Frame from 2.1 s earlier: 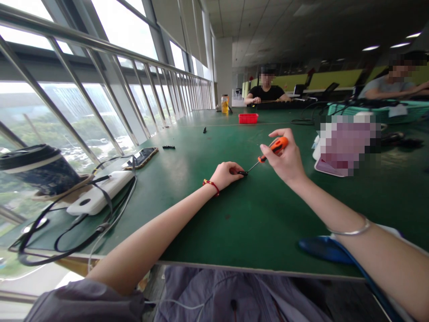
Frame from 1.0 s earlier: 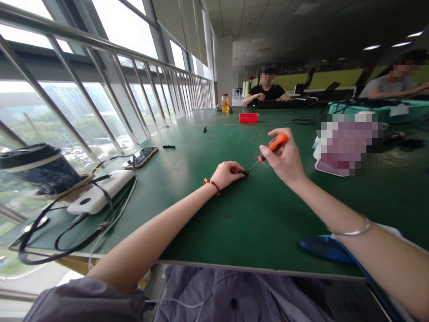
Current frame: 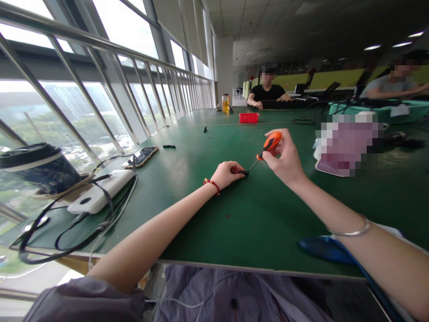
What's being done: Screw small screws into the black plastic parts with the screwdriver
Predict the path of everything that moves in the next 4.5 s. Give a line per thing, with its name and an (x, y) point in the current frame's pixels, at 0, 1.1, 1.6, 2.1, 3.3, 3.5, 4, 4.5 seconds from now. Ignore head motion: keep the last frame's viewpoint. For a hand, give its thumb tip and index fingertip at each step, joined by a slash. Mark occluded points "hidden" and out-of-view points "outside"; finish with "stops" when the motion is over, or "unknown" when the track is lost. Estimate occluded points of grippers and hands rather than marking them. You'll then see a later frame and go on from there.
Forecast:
orange and black screwdriver: (265, 150) (266, 150) (264, 150) (269, 155) (264, 159) (261, 151) stops
right hand: (261, 152)/(267, 139) (262, 150)/(268, 135) (260, 151)/(266, 139) (264, 146)/(268, 158) (256, 151)/(261, 147) (255, 155)/(264, 137) (254, 157)/(260, 136) (251, 158)/(258, 136)

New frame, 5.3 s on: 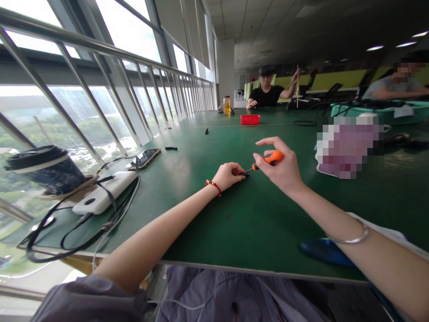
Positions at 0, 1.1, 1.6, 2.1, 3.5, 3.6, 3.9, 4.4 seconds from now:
orange and black screwdriver: (264, 162) (257, 155) (260, 155) (264, 152) (272, 155) (264, 159) (256, 169) (255, 169)
right hand: (255, 158)/(258, 147) (255, 160)/(261, 140) (257, 157)/(265, 138) (259, 153)/(268, 139) (261, 150)/(261, 158) (254, 162)/(255, 163) (251, 176)/(250, 171) (253, 174)/(249, 172)

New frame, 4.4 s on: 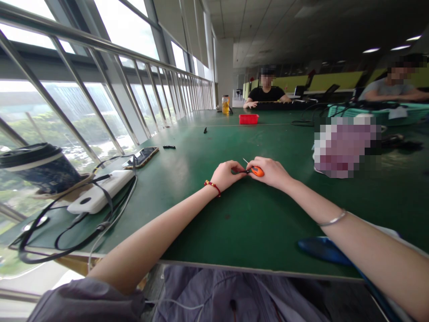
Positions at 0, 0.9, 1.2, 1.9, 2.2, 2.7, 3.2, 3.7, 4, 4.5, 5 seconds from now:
orange and black screwdriver: (253, 168) (253, 170) (253, 170) (262, 157) (269, 153) (266, 155) (265, 159) (265, 158) (258, 150) (259, 152) (260, 154)
right hand: (251, 174)/(248, 172) (249, 175)/(247, 173) (248, 175)/(248, 173) (258, 161)/(255, 158) (263, 148)/(270, 152) (259, 150)/(265, 154) (258, 151)/(264, 146) (257, 150)/(265, 149) (255, 154)/(267, 134) (255, 157)/(263, 137) (255, 157)/(262, 139)

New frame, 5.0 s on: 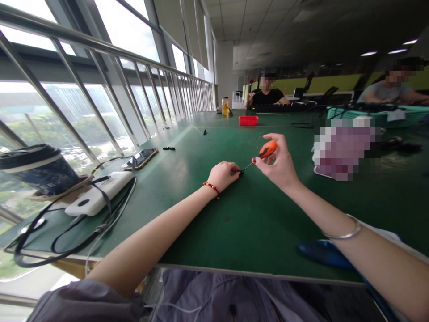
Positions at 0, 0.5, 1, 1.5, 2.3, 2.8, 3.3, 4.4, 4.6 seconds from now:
orange and black screwdriver: (260, 156) (263, 156) (256, 163) (264, 156) (259, 169) (257, 170) (251, 168) stops
right hand: (255, 159)/(262, 141) (254, 159)/(254, 160) (251, 169)/(248, 166) (255, 161)/(255, 161) (260, 178)/(252, 172) (255, 179)/(251, 172) (250, 176)/(247, 172) (255, 171)/(250, 172) (253, 172)/(247, 174)

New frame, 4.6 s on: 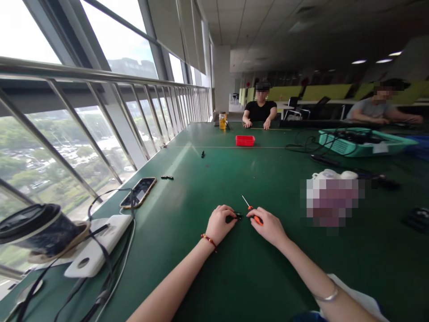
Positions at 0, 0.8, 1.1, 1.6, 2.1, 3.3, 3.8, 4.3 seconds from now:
orange and black screwdriver: (253, 213) (250, 208) (249, 208) (247, 202) (246, 196) (247, 195) (249, 194) (250, 194)
small black plastic part: (235, 216) (236, 208) (235, 208) (237, 205) (237, 200) (239, 199) (237, 198) (196, 187)
left hand: (236, 220)/(237, 220) (236, 211)/(237, 210) (236, 210)/(237, 209) (238, 209)/(239, 208) (237, 203)/(237, 202) (237, 202)/(238, 201) (235, 201)/(237, 200) (198, 191)/(199, 192)
right hand: (253, 218)/(247, 217) (251, 214)/(244, 210) (250, 214)/(243, 210) (248, 209)/(242, 205) (246, 201)/(241, 199) (244, 202)/(241, 197) (244, 200)/(243, 196) (247, 199)/(245, 196)

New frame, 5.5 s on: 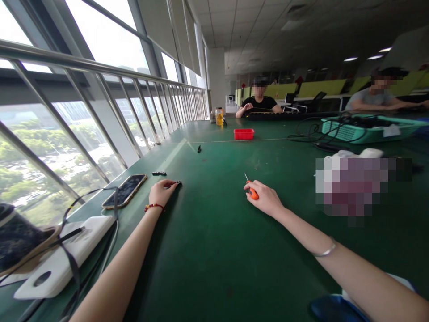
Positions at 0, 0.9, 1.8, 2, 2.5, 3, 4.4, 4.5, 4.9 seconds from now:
orange and black screwdriver: (251, 188) (250, 188) (250, 188) (251, 189) (250, 188) (251, 189) (251, 189) (253, 185) (263, 190)
small black plastic part: (176, 184) (175, 184) (178, 185) (178, 185) (178, 185) (177, 185) (237, 192) (235, 191) (234, 190)
left hand: (177, 184)/(176, 185) (178, 185)/(177, 183) (178, 186)/(180, 182) (180, 185)/(180, 183) (179, 184)/(179, 184) (179, 184)/(179, 183) (240, 195)/(241, 193) (238, 193)/(239, 192) (236, 192)/(238, 189)
right hand: (248, 194)/(245, 192) (248, 195)/(245, 192) (249, 196)/(245, 192) (248, 196)/(245, 192) (248, 196)/(245, 193) (248, 196)/(245, 192) (248, 195)/(245, 191) (249, 190)/(247, 186) (258, 183)/(262, 190)

